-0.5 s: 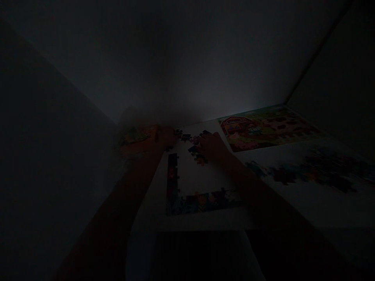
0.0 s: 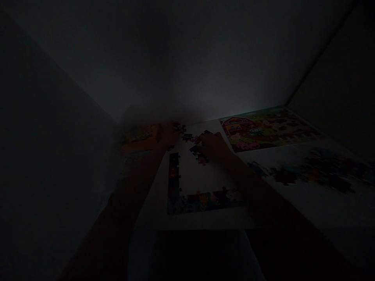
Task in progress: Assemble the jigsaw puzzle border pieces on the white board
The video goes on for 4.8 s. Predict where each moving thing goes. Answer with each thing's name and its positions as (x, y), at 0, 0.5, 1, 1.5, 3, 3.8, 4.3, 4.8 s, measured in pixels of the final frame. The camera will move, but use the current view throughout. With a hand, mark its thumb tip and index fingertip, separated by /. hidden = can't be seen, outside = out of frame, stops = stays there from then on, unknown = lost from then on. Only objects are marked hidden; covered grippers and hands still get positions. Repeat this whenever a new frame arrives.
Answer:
dark blue-green jigsaw piece: (181, 129) (177, 142) (172, 141) stops
dark jigsaw piece with orange marking: (195, 150) (194, 150) (192, 151) (189, 164) (185, 164) stops
dark navy jigsaw piece: (207, 133) (207, 133) (207, 133) (207, 133) (207, 133) (205, 133) (192, 140) (189, 144)
left hand: (180, 132)/(179, 126) (181, 147)/(178, 141) (172, 140)/(170, 139) (171, 148)/(169, 147) (172, 150)/(175, 142) (170, 146)/(174, 141) (167, 140)/(170, 140) (169, 140)/(170, 139)
right hand: (199, 146)/(197, 142) (190, 153)/(188, 145) (191, 156)/(191, 143) (198, 161)/(193, 151) (207, 137)/(214, 133) (205, 136)/(207, 131) (196, 136)/(196, 134) (194, 140)/(194, 137)

